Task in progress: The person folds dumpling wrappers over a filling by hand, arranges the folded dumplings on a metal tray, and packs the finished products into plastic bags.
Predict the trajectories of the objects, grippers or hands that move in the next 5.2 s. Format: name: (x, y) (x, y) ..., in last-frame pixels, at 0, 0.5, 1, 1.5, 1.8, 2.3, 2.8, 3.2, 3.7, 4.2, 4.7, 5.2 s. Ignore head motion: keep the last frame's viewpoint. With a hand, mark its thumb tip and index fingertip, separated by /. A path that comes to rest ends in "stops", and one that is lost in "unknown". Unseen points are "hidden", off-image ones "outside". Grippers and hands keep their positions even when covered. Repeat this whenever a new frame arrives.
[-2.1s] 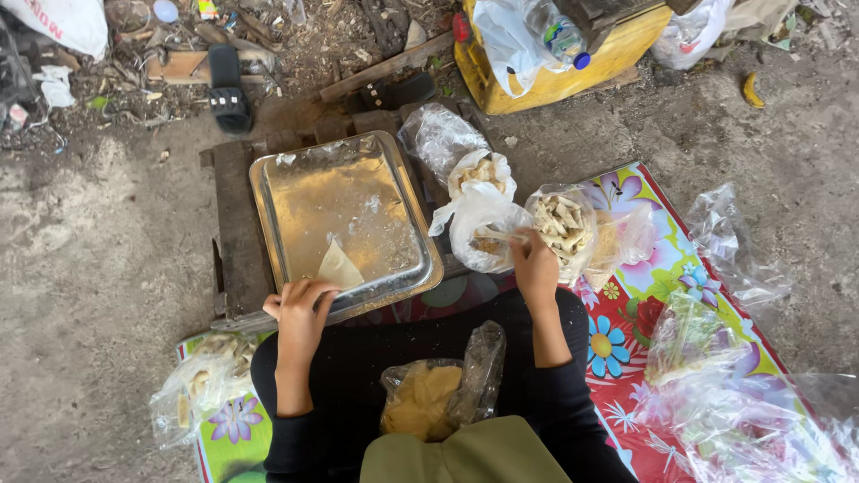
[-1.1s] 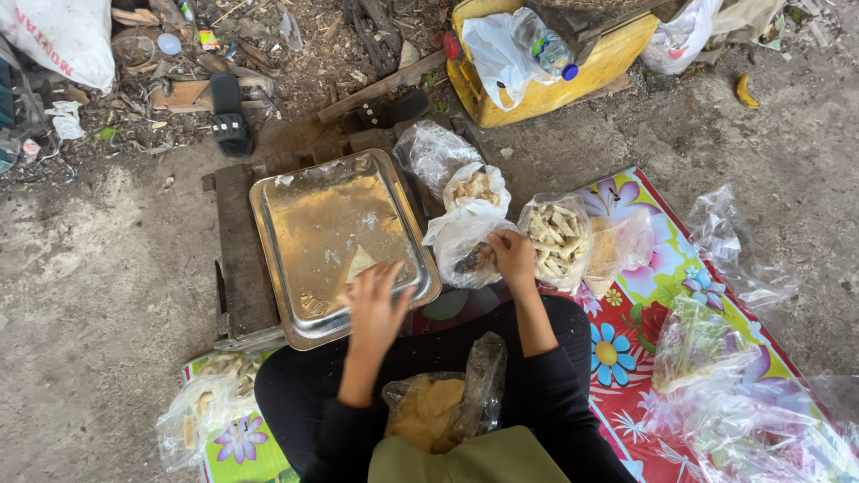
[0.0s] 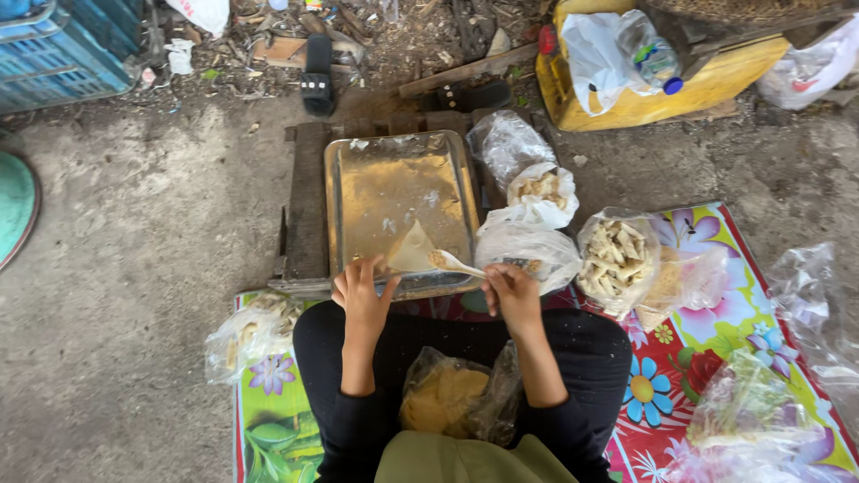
white plastic spoon: (459, 266) (434, 257) (441, 253) (451, 249) (520, 286) (526, 273) stops
left hand: (401, 279)/(383, 256) (393, 271)/(392, 265) (406, 259)/(405, 245) (413, 267)/(412, 259) (417, 270)/(413, 249) (425, 269)/(425, 261) (406, 284)/(405, 265) (406, 283)/(410, 266) (405, 258)/(404, 250) (408, 256)/(409, 249) (406, 249)/(406, 245) (402, 254)/(404, 248)
right hand: (492, 271)/(485, 272) (458, 275)/(456, 267) (467, 277)/(463, 268) (477, 273)/(478, 267) (556, 303)/(551, 303) (542, 281)/(551, 268) (439, 293)/(441, 280) (424, 283)/(422, 262) (419, 254)/(420, 253) (416, 258)/(422, 252) (418, 253)/(420, 248) (417, 249)/(416, 248)

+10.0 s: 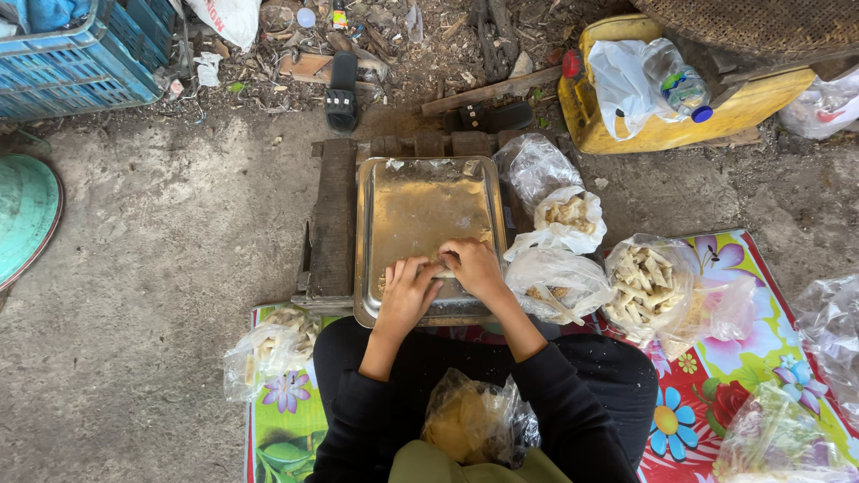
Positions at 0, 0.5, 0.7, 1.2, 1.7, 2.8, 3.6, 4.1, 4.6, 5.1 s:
left hand: (440, 284)/(438, 268) (441, 289)/(441, 277) (443, 291)/(447, 279) (438, 289)/(439, 280) (436, 281)/(435, 279) (433, 277)/(433, 276) (438, 277)/(436, 275) (438, 276)/(435, 273) (438, 272)/(434, 271) (437, 266)/(432, 262)
right hand: (443, 256)/(443, 254) (443, 250)/(441, 248) (448, 245)/(443, 237) (443, 289)/(447, 279) (441, 282)/(446, 278) (444, 284)/(447, 279) (445, 277)/(447, 272) (446, 274)/(448, 269) (445, 264)/(445, 261) (445, 262)/(445, 260)

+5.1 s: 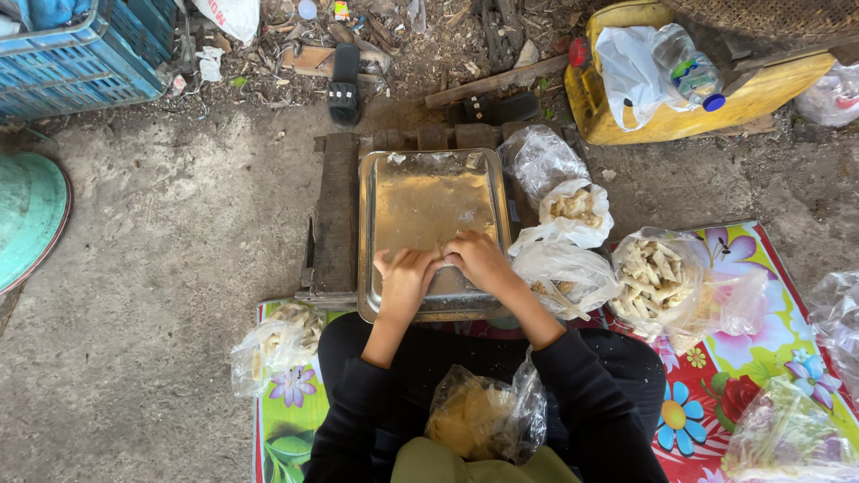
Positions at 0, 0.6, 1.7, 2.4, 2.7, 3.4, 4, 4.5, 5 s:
triangular dumpling wrapper: (442, 258) (443, 255) (442, 247) (446, 233) (448, 226) (234, 391) hidden hidden hidden
clear plastic bag of wrappers: (485, 413) (485, 413) (485, 413) (485, 413) (485, 413) (485, 413) (507, 433) (492, 419) (488, 422)
left hand: (441, 263)/(435, 259) (440, 263)/(436, 263) (441, 259)/(435, 246) (437, 253)/(435, 237) (448, 245)/(438, 225) (235, 370)/(230, 374) (498, 416)/(498, 404) (537, 420)/(550, 407) (514, 429)/(501, 418)
right hand: (448, 259)/(448, 257) (449, 260)/(450, 258) (448, 254)/(449, 253) (452, 238)/(450, 223) (493, 263)/(488, 239) (651, 336)/(668, 326) (674, 346)/(695, 340) (670, 342)/(691, 335) (637, 344)/(635, 333)

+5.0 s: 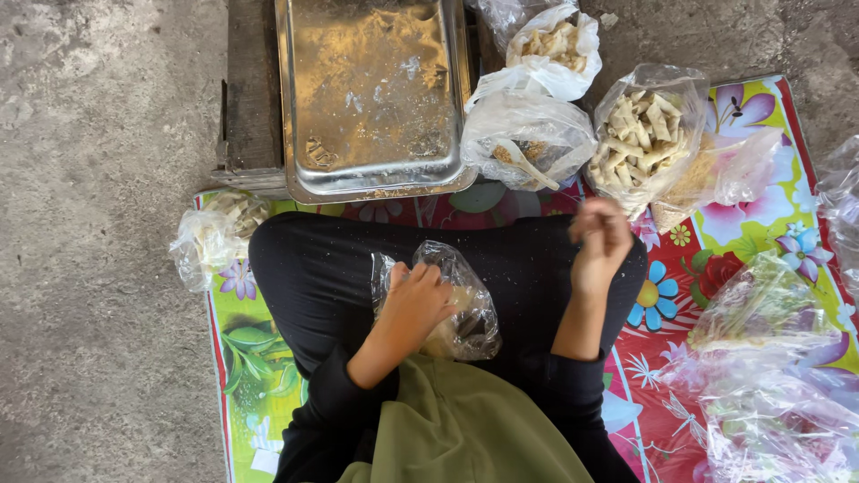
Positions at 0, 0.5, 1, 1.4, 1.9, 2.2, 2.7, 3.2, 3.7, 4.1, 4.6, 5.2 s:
clear plastic bag of wrappers: (446, 309) (423, 308) (421, 288) (418, 306) (428, 308) (426, 309) (420, 315) (422, 316) (417, 318) (415, 291) stops
stack of dumpling wrappers: hidden hidden hidden hidden hidden hidden hidden hidden (399, 307) (385, 279) (324, 244) (341, 201)
left hand: (454, 310)/(442, 300) (418, 311)/(401, 308) (398, 280)/(397, 279) (386, 288)/(402, 275) (416, 300)/(421, 291) (413, 307)/(420, 296) (388, 306)/(396, 293) (392, 304)/(399, 297) (391, 314)/(395, 301) (364, 280)/(353, 278) (317, 241)/(307, 238) (336, 190)/(322, 183)
right hand: (590, 217)/(587, 205) (454, 263)/(452, 259) (434, 186)/(433, 183) (433, 222)/(431, 191) (442, 225)/(436, 207) (443, 244)/(442, 237) (450, 273)/(447, 265) (449, 269)/(445, 263) (453, 264)/(448, 256) (446, 245)/(437, 225) (337, 260)/(304, 194) (359, 192)/(346, 170)

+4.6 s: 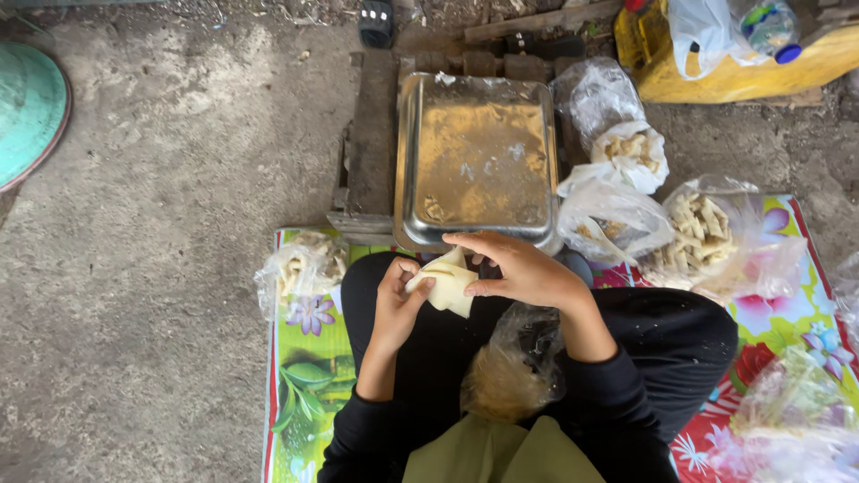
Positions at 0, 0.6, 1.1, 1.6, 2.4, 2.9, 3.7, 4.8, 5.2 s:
stack of dumpling wrappers: (446, 282) (461, 244) (531, 207) (545, 125) (461, 193) (459, 205) (449, 189) (456, 192) (459, 189)
triangular dumpling wrapper: hidden hidden hidden hidden hidden (463, 174) (479, 99) stops
left hand: (430, 280)/(420, 276) (461, 234)/(444, 227) (528, 185)/(519, 182) (467, 151)/(501, 146) (417, 170)/(458, 151) (420, 168)/(460, 153) (409, 168)/(444, 146) (418, 165)/(448, 150) (441, 168)/(450, 150)
right hand: (467, 297)/(445, 234) (480, 238)/(468, 218) (563, 188)/(540, 186) (539, 162)/(542, 143) (478, 203)/(479, 195) (480, 167)/(477, 168) (491, 124)/(493, 118) (474, 180)/(466, 181) (458, 205)/(457, 198)

